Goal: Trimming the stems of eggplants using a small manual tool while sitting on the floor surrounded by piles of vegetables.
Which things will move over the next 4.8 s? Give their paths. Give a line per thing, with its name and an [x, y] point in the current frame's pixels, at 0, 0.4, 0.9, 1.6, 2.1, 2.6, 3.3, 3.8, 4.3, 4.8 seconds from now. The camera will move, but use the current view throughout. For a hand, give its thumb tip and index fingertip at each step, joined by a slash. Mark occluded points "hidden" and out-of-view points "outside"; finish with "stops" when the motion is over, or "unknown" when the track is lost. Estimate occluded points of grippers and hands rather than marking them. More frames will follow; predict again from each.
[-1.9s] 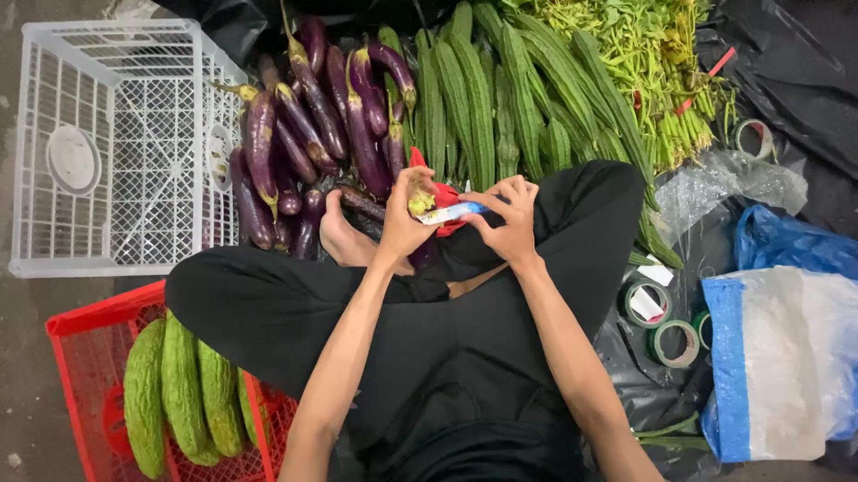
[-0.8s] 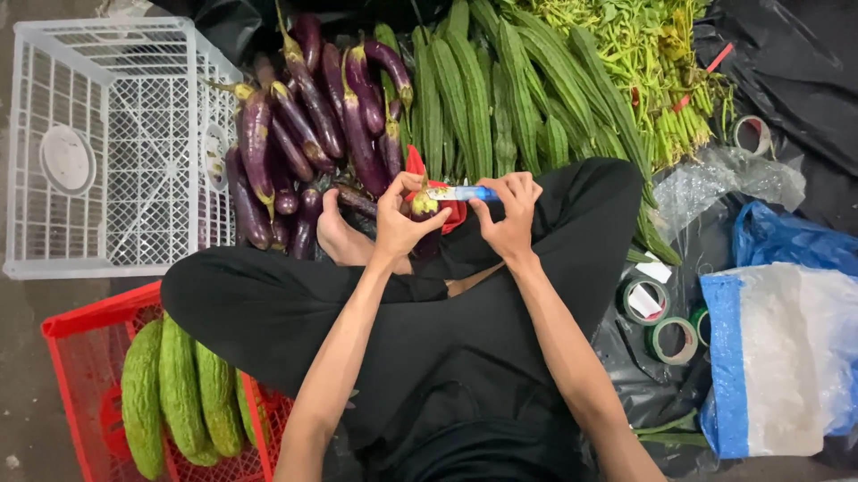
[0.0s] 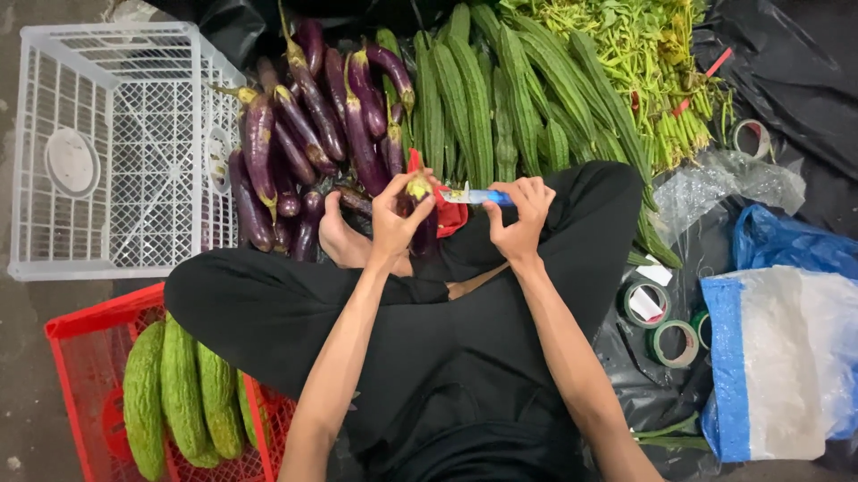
small blue-handled knife: [481, 197] [464, 200] [465, 202] [475, 193] [464, 202] [460, 204] [467, 199] [460, 203] [461, 199] [469, 197]
left hand: [441, 199]/[430, 174] [446, 213]/[431, 173] [455, 217]/[443, 195] [440, 202]/[423, 196] [451, 212]/[430, 192] [453, 212]/[432, 193] [442, 205]/[423, 192] [445, 203]/[424, 191] [448, 210]/[431, 193] [440, 207]/[424, 192]
right hand: [480, 197]/[486, 189] [461, 199]/[480, 197] [456, 206]/[470, 191] [471, 195]/[483, 182] [454, 205]/[469, 190] [452, 209]/[464, 190] [460, 201]/[467, 184] [457, 207]/[468, 193] [452, 200]/[463, 186] [466, 199]/[472, 184]

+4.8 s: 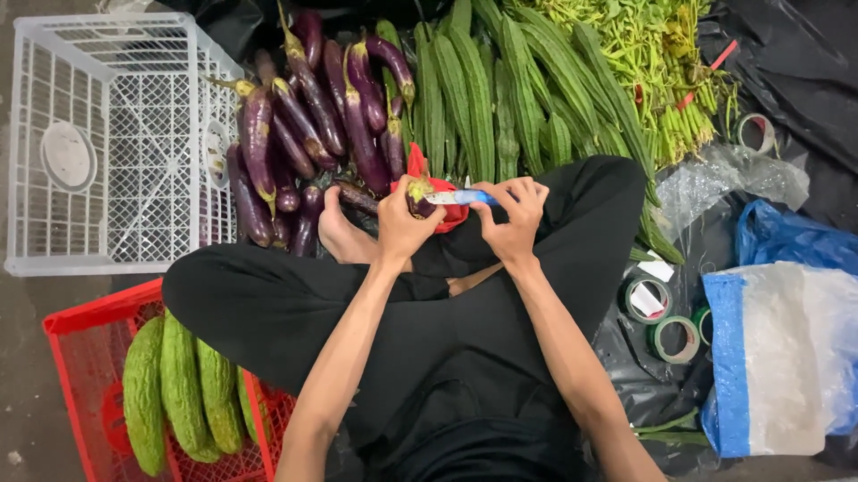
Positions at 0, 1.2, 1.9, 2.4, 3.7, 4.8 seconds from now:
left hand: [441, 207]/[425, 192] [446, 203]/[432, 193] [443, 208]/[430, 191] [435, 211]/[417, 165] [444, 199]/[427, 165] [456, 206]/[428, 177]
right hand: [467, 199]/[472, 184] [464, 202]/[481, 208] [464, 204]/[468, 200] [457, 207]/[462, 189] [459, 203]/[465, 182] [460, 207]/[469, 191]

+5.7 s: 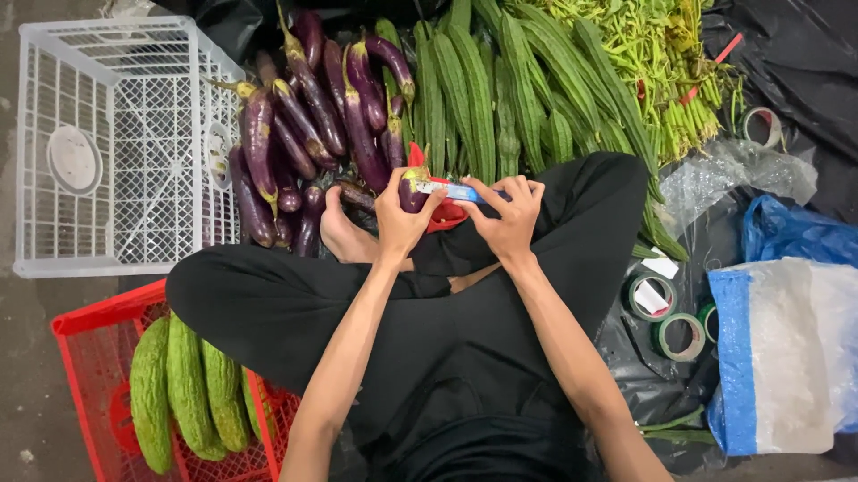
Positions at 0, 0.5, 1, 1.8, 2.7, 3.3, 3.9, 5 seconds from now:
small blue-handled knife: [463, 191] [460, 195] [462, 193] [459, 196] [516, 168] [496, 155] hidden [496, 150]
red cloth: [446, 209] [446, 209] [446, 209] [446, 209] [446, 209] [446, 209] [504, 171] [453, 184]
left hand: [451, 191]/[424, 177] [445, 193]/[426, 170] [445, 190]/[423, 174] [441, 199]/[425, 167] [420, 178]/[416, 173] [420, 172]/[410, 166] [430, 211]/[419, 186] [437, 191]/[428, 180]
right hand: [457, 195]/[465, 179] [457, 198]/[465, 182] [456, 193]/[466, 178] [455, 199]/[462, 184] [510, 171]/[504, 157] [497, 169]/[538, 122] [489, 176]/[525, 159] [499, 189]/[514, 154]

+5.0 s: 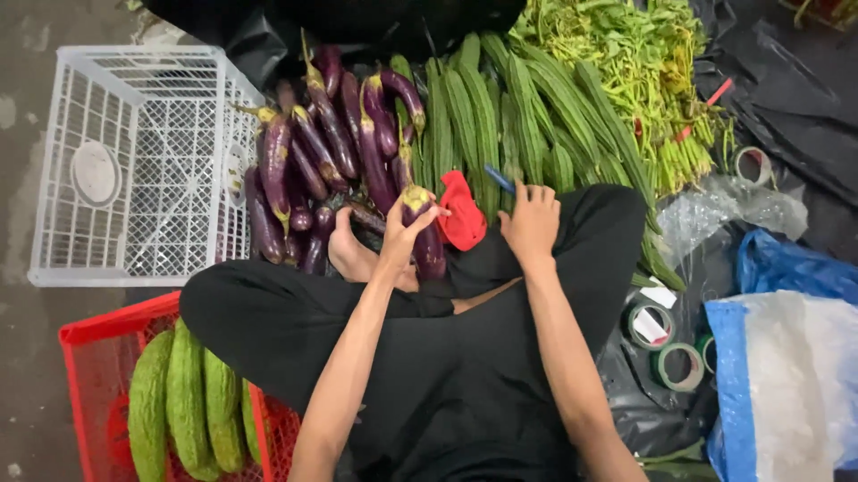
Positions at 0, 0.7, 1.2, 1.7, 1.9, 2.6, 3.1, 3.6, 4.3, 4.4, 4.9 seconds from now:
small blue-handled knife: [499, 178] [504, 180] [461, 222] [459, 216] [463, 217] [470, 213] [473, 212] [473, 213] [473, 216] [477, 214] [484, 210]
left hand: [444, 212]/[436, 201] [442, 205]/[420, 184] [444, 224]/[427, 180] [438, 213]/[427, 185] [438, 213]/[429, 185] [454, 229]/[435, 187] [455, 225]/[434, 186] [459, 222]/[438, 190] stops
right hand: [500, 214]/[515, 182] [500, 199]/[500, 182] [462, 232]/[468, 213] [462, 222]/[465, 203] [462, 224]/[465, 205] [468, 220]/[473, 203] [472, 217]/[475, 199] [474, 219]/[470, 201] [464, 222]/[470, 202] [466, 221]/[471, 199] [471, 216]/[472, 195]

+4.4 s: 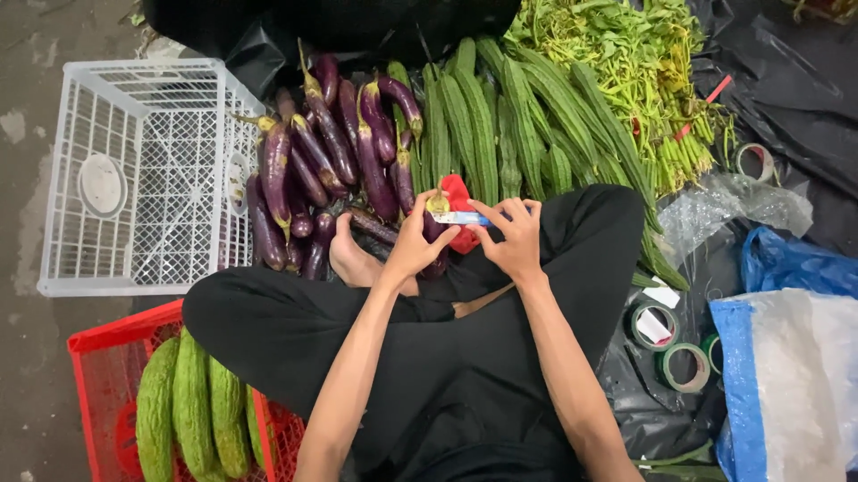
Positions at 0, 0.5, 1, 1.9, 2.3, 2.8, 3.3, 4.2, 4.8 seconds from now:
small blue-handled knife: [476, 218] [483, 214] [492, 209] [495, 213] [494, 214] [490, 217] [488, 217] [492, 217] [495, 215]
right hand: [465, 225]/[470, 203] [470, 220]/[470, 199] [480, 215]/[468, 202] [476, 218]/[466, 205] [475, 216]/[463, 204] [474, 217]/[460, 206] [468, 218]/[459, 204] [476, 220]/[466, 208] [475, 216]/[469, 203]

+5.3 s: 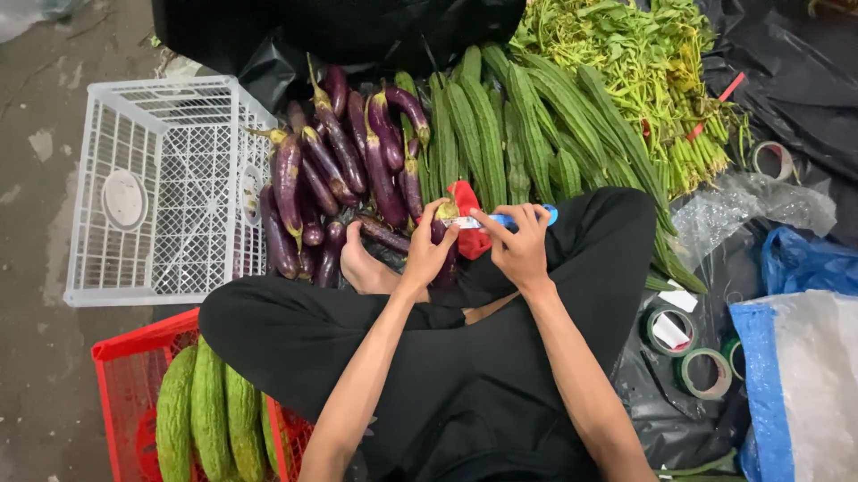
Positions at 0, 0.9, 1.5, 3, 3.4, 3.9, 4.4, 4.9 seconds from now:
left hand: [460, 225]/[450, 200] [464, 229]/[447, 209] [460, 226]/[446, 206] [464, 229]/[442, 204] [466, 229]/[446, 208] [465, 230]/[444, 211] [459, 236]/[452, 206] [470, 240]/[449, 200]

